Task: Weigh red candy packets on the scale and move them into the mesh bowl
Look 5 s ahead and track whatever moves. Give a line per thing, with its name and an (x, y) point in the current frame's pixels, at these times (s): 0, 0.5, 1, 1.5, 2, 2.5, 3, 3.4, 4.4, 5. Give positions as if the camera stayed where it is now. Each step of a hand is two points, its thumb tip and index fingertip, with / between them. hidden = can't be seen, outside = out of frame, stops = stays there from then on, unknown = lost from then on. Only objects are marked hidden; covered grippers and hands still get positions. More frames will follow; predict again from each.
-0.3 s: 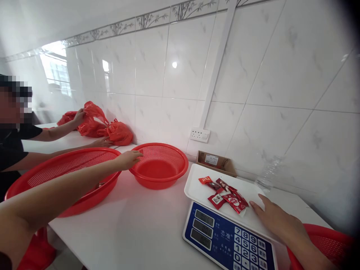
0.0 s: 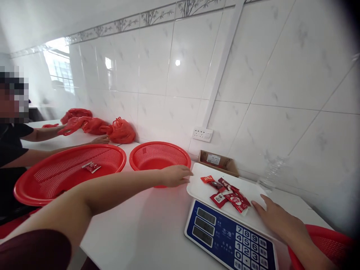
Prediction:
red candy packet with white label: (219, 199) (219, 199) (219, 199) (219, 199) (219, 199) (209, 189) (163, 174) stops
red KitKat packet: (238, 202) (238, 202) (238, 202) (238, 202) (238, 202) (238, 202) (238, 202) (233, 201) (174, 162) (161, 172)
bright red candy packet: hidden hidden hidden (240, 197) (241, 196) (250, 196) (255, 195) (255, 189) (243, 191) (254, 189)
left hand: (189, 181)/(194, 177) (205, 177)/(209, 176) (195, 172)/(203, 172) (195, 176)/(202, 175) (206, 182)/(203, 177) (205, 188)/(211, 185) (202, 185)/(205, 178) (228, 202)/(237, 201) (175, 160)/(180, 157) (236, 197)/(233, 186)
right hand: (254, 197)/(261, 196) (255, 198)/(261, 195) (254, 199)/(258, 194) (247, 207)/(236, 191) (243, 202)/(236, 191) (260, 204)/(250, 200) (261, 196)/(254, 194) (259, 195)/(253, 191) (252, 198)/(243, 187) (256, 194)/(260, 203)

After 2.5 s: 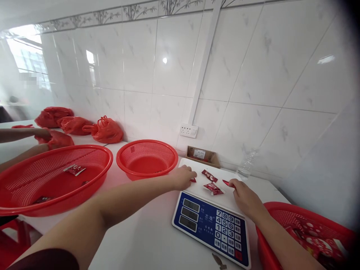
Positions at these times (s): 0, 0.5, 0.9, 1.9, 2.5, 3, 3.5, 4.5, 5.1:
red candy packet with white label: (193, 180) (149, 170) (149, 170) (149, 170) (149, 170) (151, 167) (152, 163) (139, 152) (162, 179)
red KitKat packet: (213, 188) (213, 188) (213, 190) (161, 159) (149, 170) stops
bright red candy packet: (228, 183) (232, 182) (232, 176) (223, 180) (231, 177) (231, 177) (229, 179) (160, 158) (165, 196)
left hand: (190, 180)/(195, 177) (187, 177)/(190, 171) (209, 191)/(217, 189) (162, 156)/(167, 153) (217, 186)/(215, 177) (184, 164)/(182, 164) (155, 159)/(156, 163) (145, 149)/(151, 152) (168, 178)/(167, 192)
right hand: (236, 189)/(228, 187) (236, 182)/(232, 182) (234, 182)/(230, 178) (229, 185)/(222, 177) (232, 181)/(236, 189) (232, 180)/(235, 190) (229, 182)/(233, 190) (159, 154)/(161, 160) (171, 185)/(169, 198)

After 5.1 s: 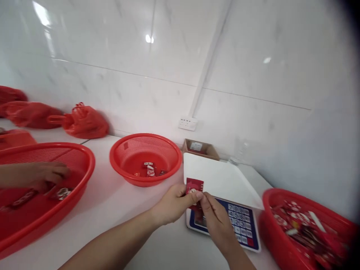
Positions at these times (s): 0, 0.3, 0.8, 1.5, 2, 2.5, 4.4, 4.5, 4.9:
red candy packet with white label: (195, 192) (199, 200) (199, 206) (205, 212) (207, 214) (175, 169) hidden hidden hidden
bright red candy packet: (198, 210) (204, 219) (204, 225) (207, 227) (208, 226) (178, 180) hidden hidden hidden
left hand: (204, 191)/(202, 207) (209, 196)/(206, 216) (209, 200)/(207, 224) (211, 204)/(209, 221) (212, 208)/(210, 223) (171, 163)/(179, 176) outside stops
right hand: (201, 195)/(197, 208) (209, 208)/(200, 216) (205, 212)/(199, 227) (206, 214)/(204, 231) (206, 215)/(203, 232) (201, 218)/(194, 232) unknown

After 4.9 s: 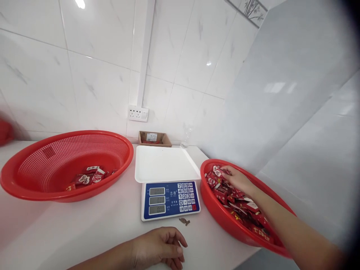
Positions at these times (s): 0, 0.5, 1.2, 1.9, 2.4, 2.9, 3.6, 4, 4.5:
red candy packet with white logo: (217, 172) (173, 161) (163, 161) stops
red candy packet with white logo: hidden (178, 165) (173, 161) (176, 167) (170, 170) (178, 161) (181, 165) stops
right hand: (221, 172)/(218, 170) (176, 162)/(175, 161) (169, 162)/(167, 161) (175, 165)/(176, 167) (167, 167)/(170, 171) (177, 157)/(176, 162) (197, 159)/(194, 159) unknown

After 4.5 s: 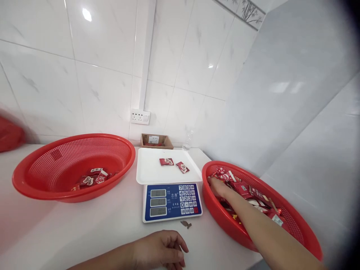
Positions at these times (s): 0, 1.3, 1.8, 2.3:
right hand: (207, 185)/(205, 186) (190, 167)/(185, 164) unknown

